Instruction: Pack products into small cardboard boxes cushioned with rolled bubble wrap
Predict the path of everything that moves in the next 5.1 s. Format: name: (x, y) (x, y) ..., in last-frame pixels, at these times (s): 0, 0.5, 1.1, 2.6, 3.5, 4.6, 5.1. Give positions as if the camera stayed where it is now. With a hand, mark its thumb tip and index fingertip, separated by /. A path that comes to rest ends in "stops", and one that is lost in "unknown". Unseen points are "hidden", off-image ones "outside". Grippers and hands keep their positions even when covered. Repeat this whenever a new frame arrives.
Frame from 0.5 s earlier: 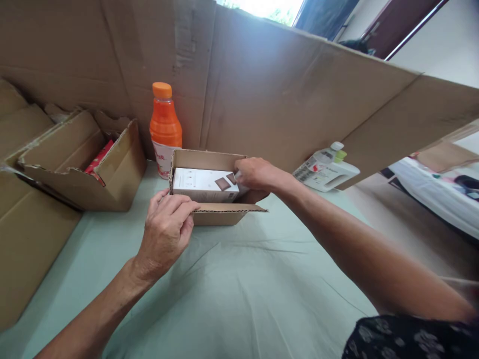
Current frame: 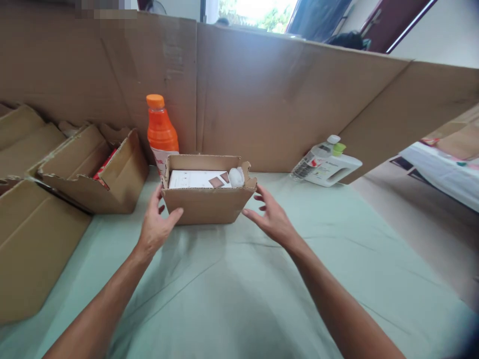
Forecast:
small cardboard box holding a white carton: (207, 192) (188, 239) (36, 250) (23, 252) stops
rolled bubble wrap: (237, 177) (237, 177) (237, 177) (237, 177) (91, 186) (173, 180) (173, 180)
left hand: (179, 207)/(165, 185) (150, 277)/(132, 250) (69, 325)/outside (94, 349)/(108, 325) (140, 280)/(152, 269) (139, 282)/(146, 272) (132, 291)/(142, 280)
right hand: (245, 206)/(249, 188) (226, 250)/(225, 239) (110, 222)/(113, 198) outside (65, 182)/(70, 181) (108, 167)/(106, 166) (135, 121)/(138, 119)

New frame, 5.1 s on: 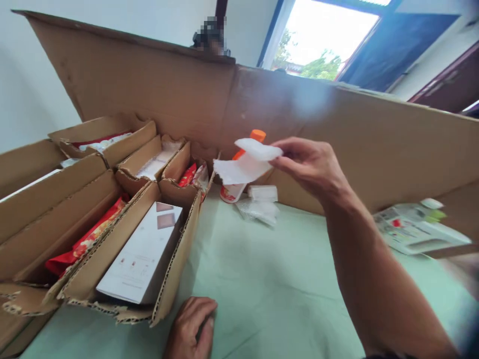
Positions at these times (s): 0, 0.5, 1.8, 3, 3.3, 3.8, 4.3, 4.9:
bubble wrap piece: (245, 162) (254, 207) (239, 213) (221, 241) (221, 241) (221, 241) (221, 241) hidden
curled bubble wrap piece: hidden hidden hidden hidden hidden (31, 130) (169, 197) (244, 234)
curled bubble wrap piece: hidden hidden hidden hidden hidden (114, 144) (275, 177) (267, 204)
right hand: (263, 158)/(258, 155) (264, 207)/(261, 202) (256, 196)/(257, 186) (176, 140)/(175, 137) (112, 146)/(112, 144) (116, 139)/(112, 138) (288, 178)/(285, 176) (276, 213)/(276, 197)

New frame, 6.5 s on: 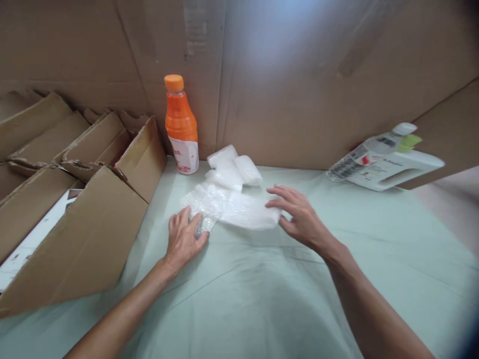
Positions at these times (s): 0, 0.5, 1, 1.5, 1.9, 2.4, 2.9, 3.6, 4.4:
small cardboard box holding a white carton: (71, 239) (71, 239) (71, 239) (71, 239) (71, 239) (71, 239) (79, 298) (207, 238) (226, 213)
long bubble wrap strip: (247, 211) (265, 235) (267, 217) (241, 169) (234, 171) (232, 168) (232, 168) (232, 168) (238, 159)
short bubble wrap strip: (204, 206) (203, 195) (244, 163) hidden hidden hidden hidden hidden hidden
left hand: (203, 229)/(204, 216) (199, 194)/(195, 196) (225, 162)/(222, 147) (238, 197)/(241, 175) (227, 201)/(228, 184) (136, 336)/(136, 306) (72, 354)/(41, 330) (175, 274)/(165, 249) (197, 243)/(187, 231)
right hand: (277, 213)/(262, 209) (300, 224)/(293, 216) (293, 216)/(286, 207) (254, 163)/(262, 148) (239, 176)/(243, 163) (125, 205)/(85, 187) (77, 340)/(62, 343) (243, 279)/(244, 253) (247, 173)/(242, 158)

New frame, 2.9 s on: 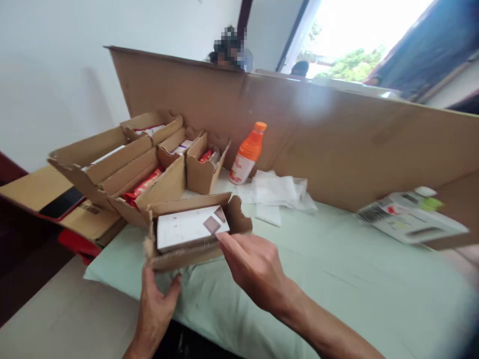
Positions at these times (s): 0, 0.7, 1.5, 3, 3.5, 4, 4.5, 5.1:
small cardboard box holding a white carton: (196, 234) (263, 231) (271, 220) (286, 212) stops
long bubble wrap strip: (278, 189) (278, 189) (284, 185) (314, 273) (314, 273) (314, 273) (305, 284) (310, 297)
short bubble wrap strip: hidden hidden hidden (317, 277) (365, 290) (269, 302) (243, 268) (236, 267)
left hand: (174, 272)/(155, 252) (238, 248)/(226, 231) (245, 237)/(234, 227) (248, 235)/(239, 213) (295, 320)/(294, 298) (277, 311)/(260, 275) (244, 277)/(248, 253) (287, 333)/(293, 342)
right hand: (231, 241)/(222, 240) (289, 266)/(288, 250) (290, 197)/(287, 185) (327, 281)/(324, 265) (378, 309)/(360, 297) (342, 315)/(331, 302) (321, 302)/(312, 293) outside/(329, 332)

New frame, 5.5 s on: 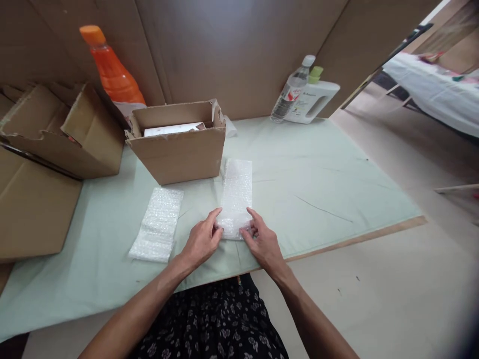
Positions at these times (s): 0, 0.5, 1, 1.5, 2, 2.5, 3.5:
long bubble wrap strip: (236, 199) (235, 201) (232, 211) (225, 218) (230, 220) (224, 220) (222, 237)
left hand: (220, 229)/(222, 209) (224, 238)/(227, 222) (224, 238)/(226, 224) (215, 238)/(217, 222) (212, 246)/(227, 233) (215, 251)/(226, 234) (210, 241)/(210, 226)
right hand: (243, 228)/(245, 209) (244, 238)/(235, 234) (244, 248)/(236, 239) (239, 248)/(231, 235) (236, 255)/(238, 226) (242, 249)/(231, 234) (231, 254)/(226, 240)

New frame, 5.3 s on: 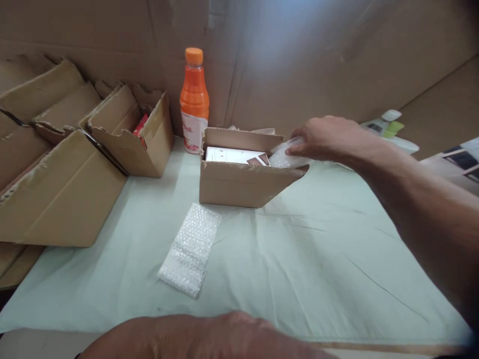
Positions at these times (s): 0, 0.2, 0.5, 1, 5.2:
long bubble wrap strip: (287, 155) (282, 157) (275, 160) (283, 160) hidden

